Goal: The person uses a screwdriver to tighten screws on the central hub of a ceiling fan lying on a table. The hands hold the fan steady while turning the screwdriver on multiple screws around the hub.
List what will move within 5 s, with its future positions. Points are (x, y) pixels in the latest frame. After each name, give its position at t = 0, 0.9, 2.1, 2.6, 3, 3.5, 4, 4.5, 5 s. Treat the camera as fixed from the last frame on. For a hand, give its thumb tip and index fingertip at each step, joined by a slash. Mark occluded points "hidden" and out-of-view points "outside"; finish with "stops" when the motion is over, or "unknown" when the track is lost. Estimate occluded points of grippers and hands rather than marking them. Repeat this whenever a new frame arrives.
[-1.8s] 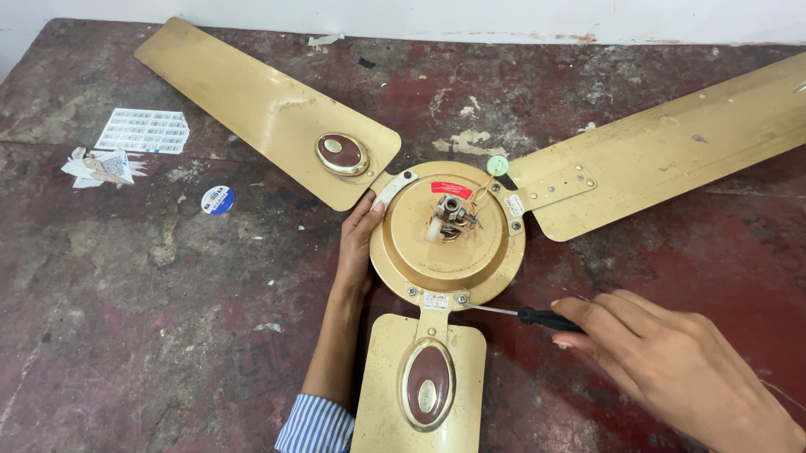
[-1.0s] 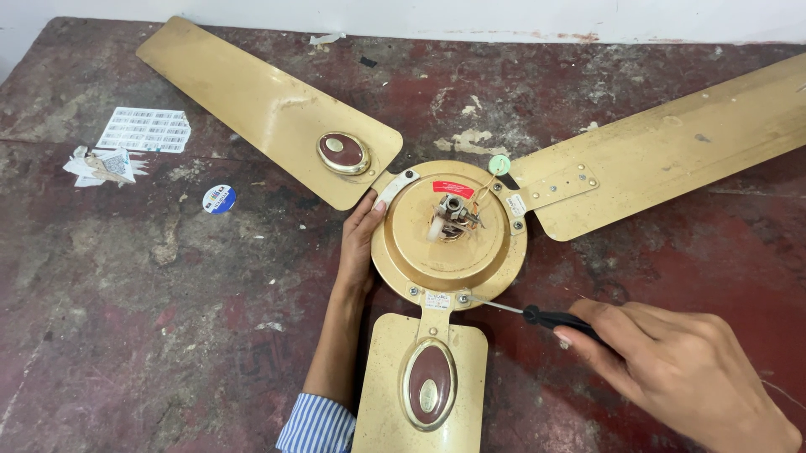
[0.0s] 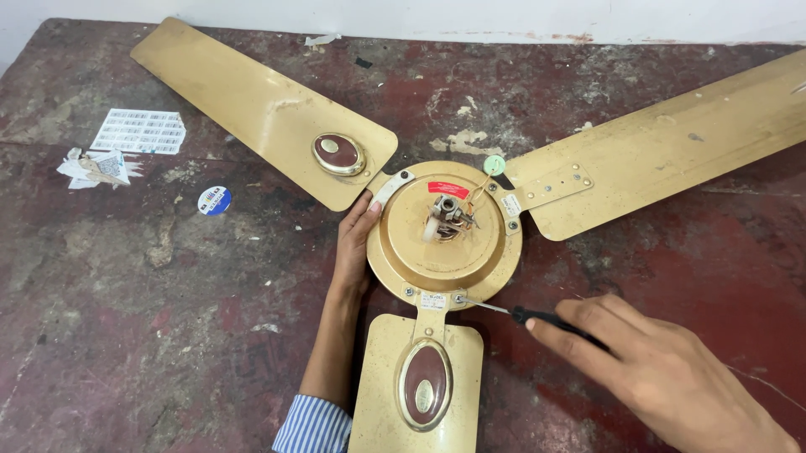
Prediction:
black-handled screwdriver: (524, 316) (527, 313) (514, 306) (520, 304) (529, 293) (518, 295) (515, 296) (533, 308) (522, 296)
right hand: (599, 375)/(540, 317) (560, 339)/(567, 305) (534, 321)/(532, 273) (556, 324)/(536, 285) (564, 290)/(582, 259) (548, 294)/(570, 271) (548, 314)/(535, 285) (572, 314)/(564, 281) (550, 298)/(559, 269)

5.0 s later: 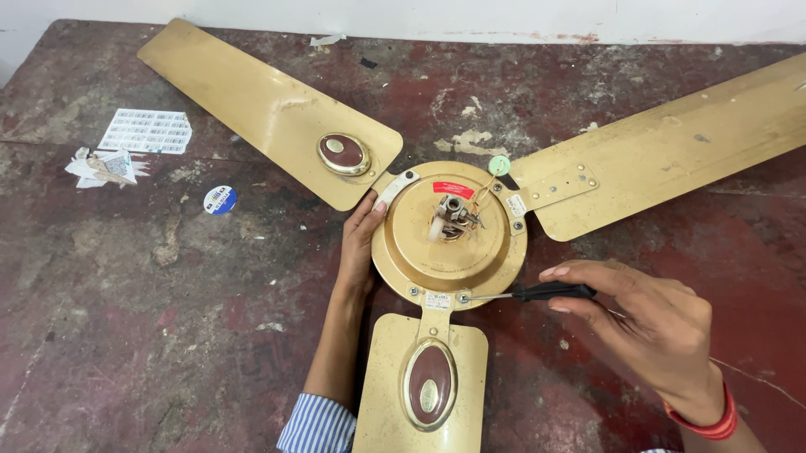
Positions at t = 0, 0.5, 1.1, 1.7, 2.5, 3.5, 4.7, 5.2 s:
black-handled screwdriver: (526, 294) (519, 294) (513, 298) (530, 292) (517, 295) (509, 301) (525, 284) (516, 290)
right hand: (554, 297)/(564, 268) (546, 304)/(555, 274) (556, 333)/(520, 302) (564, 297)/(565, 254) (544, 308)/(553, 272) (547, 323)/(525, 301) (558, 281)/(569, 250) (544, 302)/(545, 268)

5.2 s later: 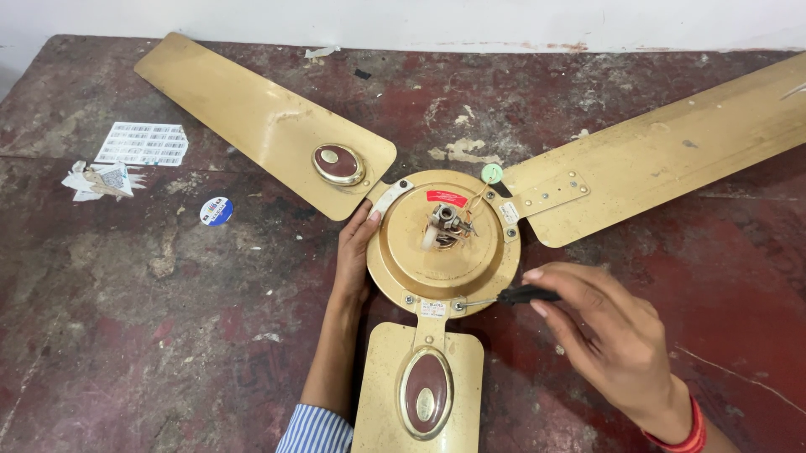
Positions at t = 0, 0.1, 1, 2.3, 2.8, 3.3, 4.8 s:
black-handled screwdriver: (510, 296) (506, 302) (510, 298) (517, 249) (518, 248) (514, 262) (501, 273)
right hand: (538, 307)/(538, 273) (538, 315)/(522, 292) (544, 308)/(534, 292) (533, 221)/(555, 195) (539, 222)/(556, 190) (532, 258)/(552, 208) (525, 270)/(527, 234)

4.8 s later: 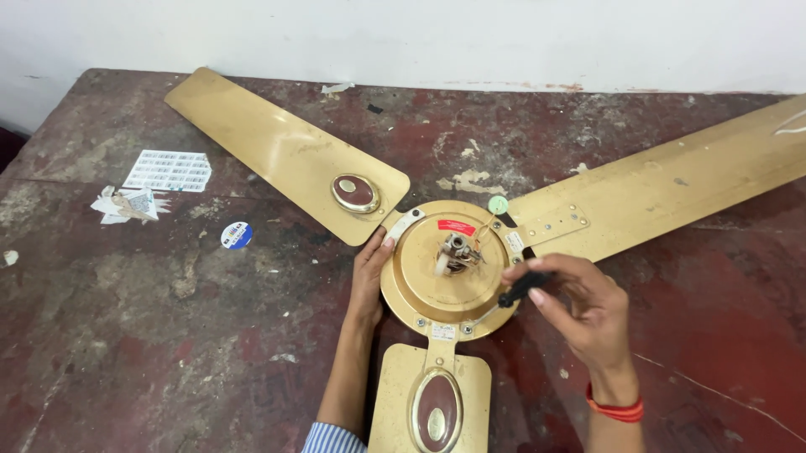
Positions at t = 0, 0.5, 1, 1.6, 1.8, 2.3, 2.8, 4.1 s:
black-handled screwdriver: (509, 298) (497, 339) (533, 358) (549, 290) (553, 288) (551, 291) (559, 316) (529, 309)
right hand: (532, 295)/(533, 262) (527, 368)/(525, 354) (531, 362)/(599, 354) (588, 264)/(570, 242) (594, 265)/(577, 239) (572, 258)/(547, 247) (594, 299)/(562, 309) (523, 311)/(519, 301)

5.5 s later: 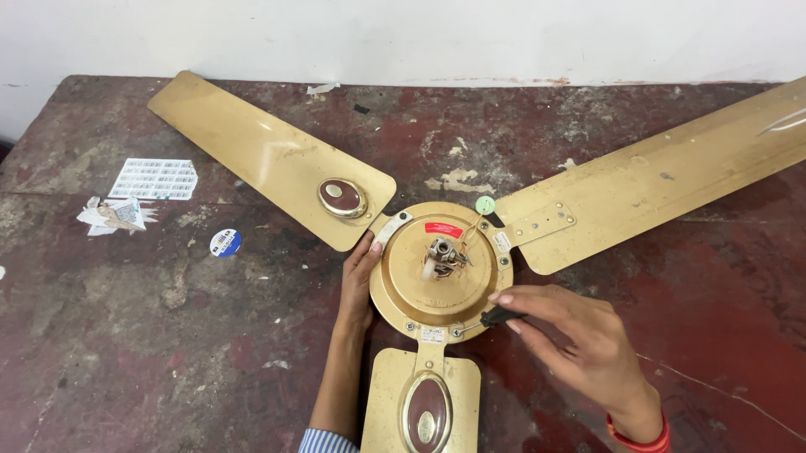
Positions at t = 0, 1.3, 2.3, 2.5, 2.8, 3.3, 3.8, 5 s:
black-handled screwdriver: (491, 317) (482, 332) (480, 323) (482, 324) (491, 306) (482, 321) (475, 325) (483, 325)
right hand: (512, 325)/(507, 297) (506, 349)/(492, 338) (488, 330)/(490, 308) (486, 336)/(486, 305) (514, 309)/(501, 289) (486, 336)/(494, 306) (472, 352)/(481, 315) (495, 334)/(494, 308)

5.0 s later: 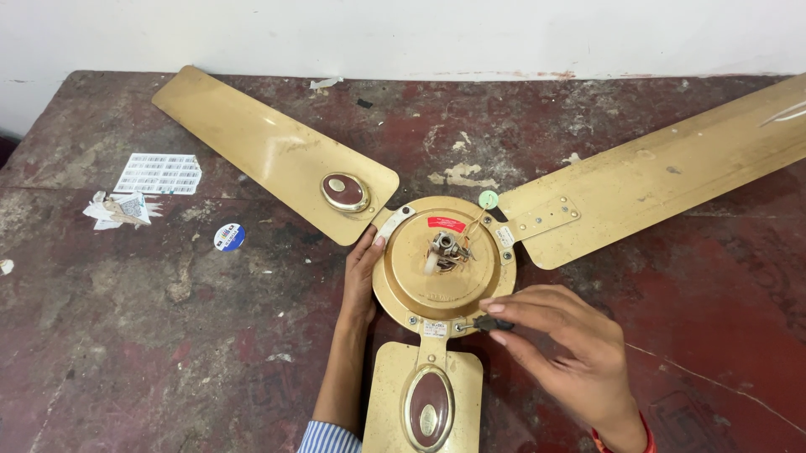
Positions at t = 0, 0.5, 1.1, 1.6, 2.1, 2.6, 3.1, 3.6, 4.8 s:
black-handled screwdriver: (486, 323) (478, 324) (487, 318) (565, 317) (473, 331) (482, 338) (553, 335) (567, 359) (461, 304)
small silver screw: (458, 327) (459, 327) (460, 326) (458, 326) (457, 326) (475, 332) (494, 338) (514, 345) hidden
right hand: (498, 333)/(497, 307) (507, 337)/(486, 320) (501, 327)/(494, 296) (591, 298)/(577, 267) (454, 334)/(467, 319) (482, 339)/(481, 324) (513, 345)/(508, 324) (555, 346)/(556, 322) (466, 303)/(468, 285)

